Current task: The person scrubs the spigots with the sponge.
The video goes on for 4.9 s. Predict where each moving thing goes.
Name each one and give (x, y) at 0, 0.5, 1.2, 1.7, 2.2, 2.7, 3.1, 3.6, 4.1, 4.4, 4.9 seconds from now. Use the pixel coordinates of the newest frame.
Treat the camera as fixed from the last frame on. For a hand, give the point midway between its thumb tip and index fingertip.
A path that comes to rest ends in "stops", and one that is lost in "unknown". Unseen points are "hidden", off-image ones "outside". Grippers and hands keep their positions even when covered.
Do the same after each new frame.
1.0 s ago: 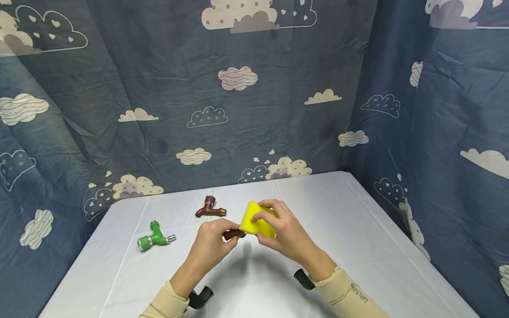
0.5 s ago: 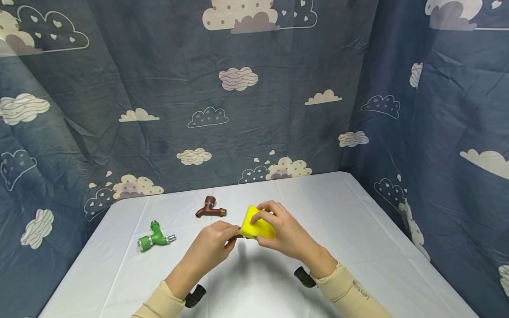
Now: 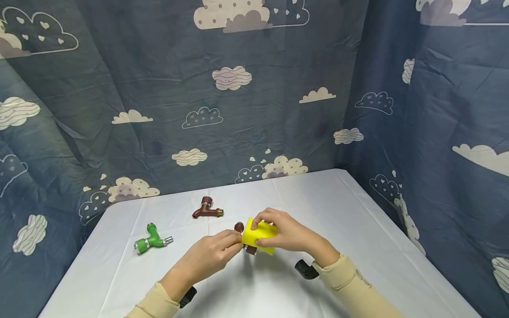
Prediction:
yellow sponge: (259, 236) (265, 246) (275, 245) (272, 231) (288, 234) (291, 231) (294, 231) (299, 223) (298, 198) (283, 196) (262, 203)
brown spigot with chrome-capped knob: (246, 241) (252, 257) (247, 241) (237, 218) (243, 210) (250, 217) (251, 220) (248, 228) (247, 235) stops
left hand: (248, 242) (252, 257) (246, 239) (238, 217) (245, 209) (254, 212) (255, 216) (251, 226) (250, 236) stops
right hand: (262, 235) (267, 243) (278, 241) (279, 225) (295, 228) (299, 226) (302, 225) (305, 216) (302, 195) (290, 196) (271, 202)

